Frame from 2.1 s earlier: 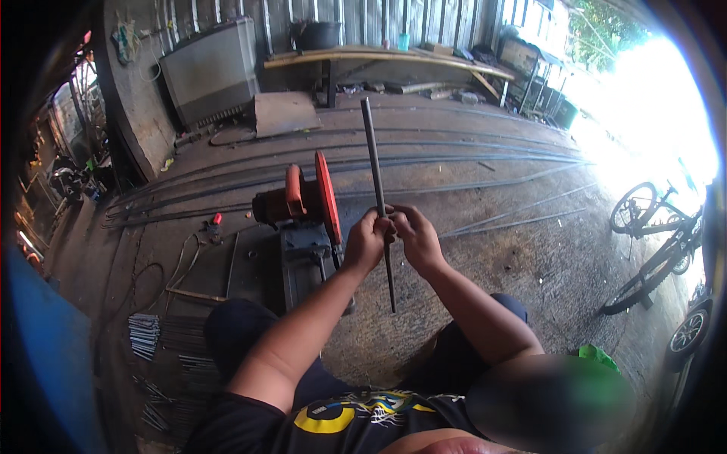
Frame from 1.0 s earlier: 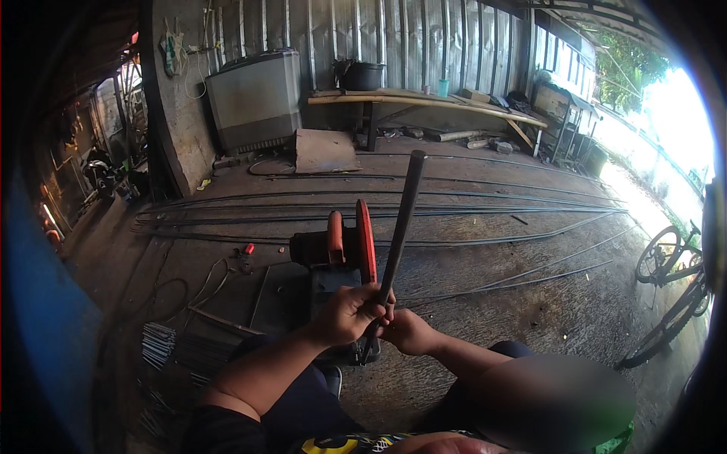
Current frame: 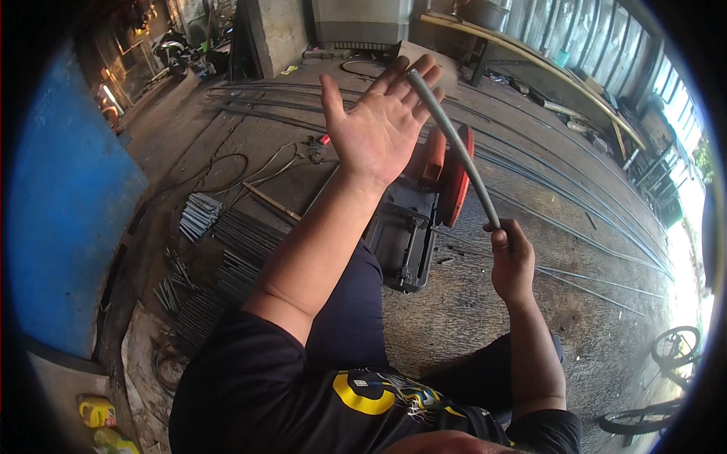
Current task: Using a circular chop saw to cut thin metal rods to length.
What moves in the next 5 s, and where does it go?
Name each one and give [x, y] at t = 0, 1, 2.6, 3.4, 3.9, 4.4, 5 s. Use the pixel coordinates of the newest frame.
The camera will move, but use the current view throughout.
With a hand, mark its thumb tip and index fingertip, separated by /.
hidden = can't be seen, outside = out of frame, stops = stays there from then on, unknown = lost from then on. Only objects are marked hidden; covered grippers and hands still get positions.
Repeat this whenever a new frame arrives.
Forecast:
short grey metal rod: [471, 170] [479, 163] [497, 179] [485, 184] [273, 153] [252, 194] [267, 227]
left hand: [320, 78]/[414, 61] [302, 84]/[392, 62] [336, 95]/[413, 79] [473, 173]/[479, 171] [242, 115]/[244, 122] [247, 183]/[247, 187] [259, 213]/[252, 216]
right hand: [495, 228]/[490, 229] [508, 224]/[498, 228] [557, 212]/[550, 205] [521, 192]/[505, 186] [321, 180]/[324, 170] [302, 231]/[305, 224] [306, 248]/[305, 243]

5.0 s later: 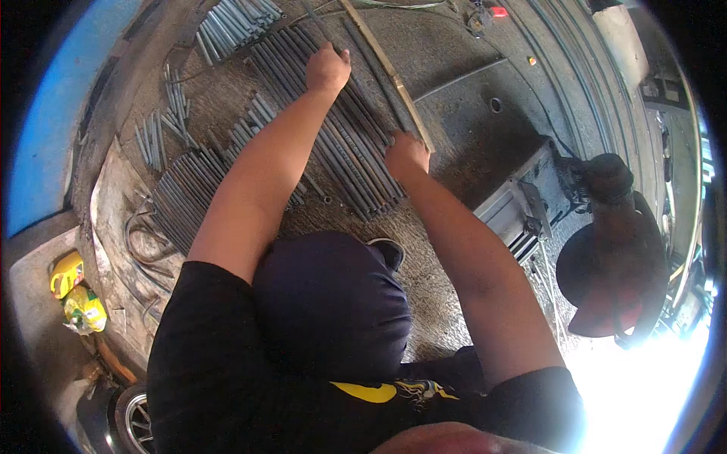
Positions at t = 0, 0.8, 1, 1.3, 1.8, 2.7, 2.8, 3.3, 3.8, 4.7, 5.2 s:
short grey metal rod: [346, 82] [354, 106] hidden hidden hidden hidden hidden hidden hidden hidden hidden
short dark metal rod: [378, 85] [378, 85] [378, 85] [382, 101] [503, 119] [519, 139] [516, 139] [501, 149] [485, 143] [485, 149] [489, 150]
pair of long thin metal rods: [563, 356] [563, 356] [563, 356] [563, 356] [563, 356] [563, 356] [563, 356] [563, 356] [564, 319] [573, 326] [564, 320]
left hand: [344, 53]/[329, 51] [366, 104]/[367, 97] [378, 101]/[375, 95] [364, 67]/[372, 74] [417, 12]/[426, 31] [495, 73]/[486, 70] [492, 75]/[484, 72] [477, 100]/[477, 99] [461, 108]/[459, 106] [463, 119]/[463, 125] [453, 100]/[454, 107]
right hand: [392, 148]/[394, 136] [415, 149]/[413, 138] [412, 149]/[415, 140] [408, 151]/[408, 140] [499, 189]/[509, 167] [497, 266]/[496, 256] [494, 268]/[493, 259] [539, 273]/[531, 271] [545, 269]/[540, 267] [541, 252]/[537, 252] [542, 266]/[537, 266]

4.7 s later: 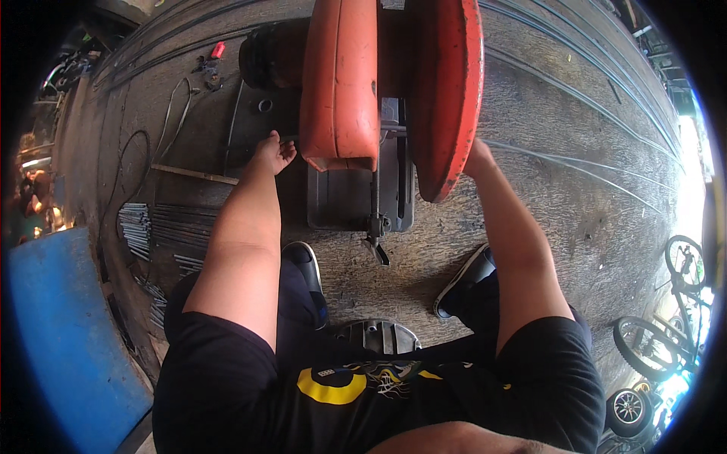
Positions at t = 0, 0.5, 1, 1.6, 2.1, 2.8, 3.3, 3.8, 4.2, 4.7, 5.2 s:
short dark metal rod: [293, 137] [300, 131] [310, 137] [314, 138] [308, 134] [310, 133] [311, 132] [312, 132] [318, 132] stops
pair of long thin metal rods: [551, 158] [553, 158] [551, 160] [552, 159] [556, 160] [553, 161] [550, 159] [552, 160] [572, 188] stops
metal vise screw with crank handle: [378, 251] [378, 251] [378, 251] [378, 251] [378, 251] [378, 251] [378, 251] [378, 251] [378, 251] [368, 257] [381, 231]
left hand: [276, 133]/[282, 136] [254, 135]/[263, 135] [257, 145]/[259, 142] [254, 145]/[265, 144] [259, 140]/[266, 138] [284, 125]/[289, 128] [287, 129]/[288, 128] [285, 127]/[288, 127] [331, 170]/[330, 179] [285, 151]/[288, 158] [319, 172]/[322, 177]
right hand: [455, 130]/[451, 135] [486, 135]/[483, 141] [458, 135]/[454, 141] [484, 133]/[479, 137] [474, 138]/[470, 139] [469, 138]/[464, 140] [490, 138]/[486, 142] [481, 135]/[476, 142] [393, 229]/[405, 235] [355, 249]/[342, 255] [390, 231]/[401, 220]

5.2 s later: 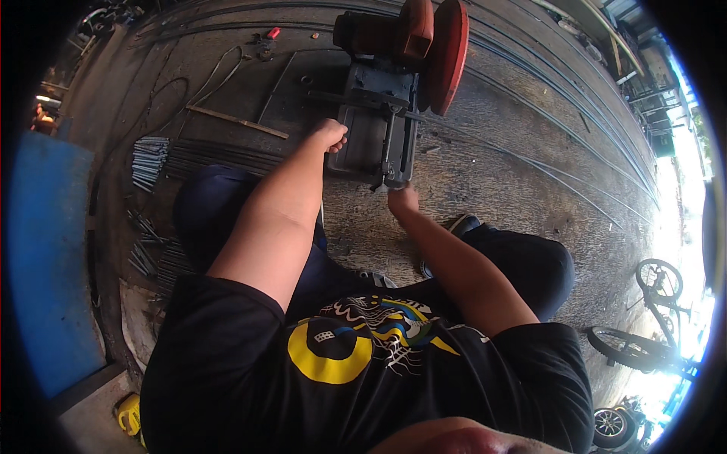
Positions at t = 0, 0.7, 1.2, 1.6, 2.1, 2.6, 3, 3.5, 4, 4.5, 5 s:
pair of long thin metal rods: [540, 166] [540, 166] [540, 166] [540, 166] [540, 166] [540, 166] [540, 166] [540, 166] [531, 152] [517, 145] [512, 143]
left hand: [344, 128]/[345, 134] [347, 130]/[347, 134] [345, 132]/[345, 135] [345, 133]/[346, 137] [345, 132]/[345, 136] [346, 132]/[345, 135] [345, 133]/[345, 136] [344, 135]/[344, 138] [317, 109]/[318, 111] [315, 104]/[318, 105] [324, 106]/[324, 116]
right hand: [391, 186]/[399, 182] [381, 235]/[373, 226] [374, 227]/[365, 221] [384, 217]/[383, 214] [404, 231]/[405, 228] [391, 241]/[384, 236] [360, 237]/[350, 233] [399, 206]/[391, 203] [470, 148]/[470, 151] [467, 138]/[462, 140] [460, 138]/[455, 138]

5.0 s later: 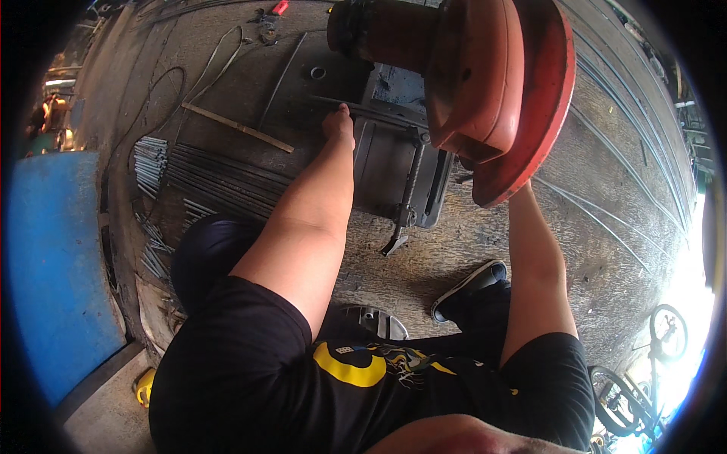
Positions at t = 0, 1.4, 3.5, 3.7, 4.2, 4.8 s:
short dark metal rod: [373, 115] [368, 115] [326, 107] [318, 106] [330, 108] [304, 102]
left hand: [341, 105]/[343, 115] [340, 105]/[343, 109] [284, 95]/[293, 100] [278, 94]/[285, 100] stops
right hand: [507, 157]/[500, 155] [510, 158]/[503, 153] [461, 146]/[455, 139] [450, 164]/[453, 149] stops

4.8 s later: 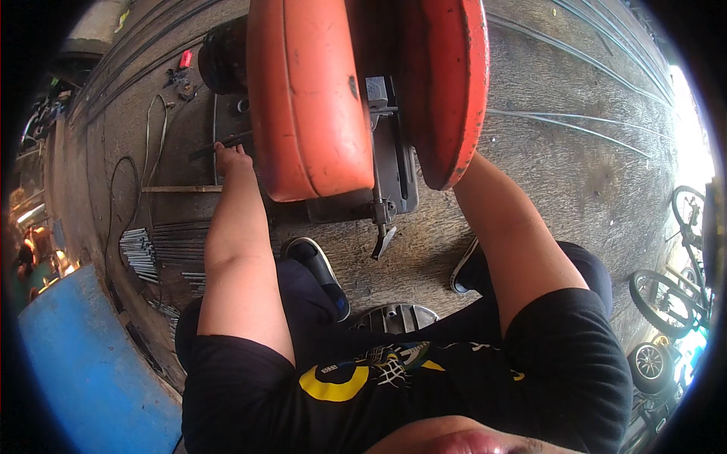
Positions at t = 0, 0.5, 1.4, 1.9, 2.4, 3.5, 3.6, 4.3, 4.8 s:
short dark metal rod: [245, 138] [276, 129] hidden hidden hidden hidden hidden hidden hidden
red chop saw head: [346, 82] [359, 68] [331, 191] [378, 230] [355, 300] outside outside outside outside
left hand: [215, 145]/[225, 145] [217, 142]/[229, 145] [220, 134]/[233, 138] [220, 133]/[229, 140] [237, 135]/[223, 141] [233, 130]/[236, 141] [227, 133]/[238, 141] [225, 138]/[241, 141] [232, 129]/[241, 138]
right hand: [410, 133]/[407, 122] [426, 90]/[441, 109] [432, 102]/[472, 22] [422, 159]/[460, 99] [418, 181]/[449, 140] [424, 179]/[462, 138] [426, 179]/[463, 138] [429, 178]/[464, 137] [424, 182]/[461, 138]

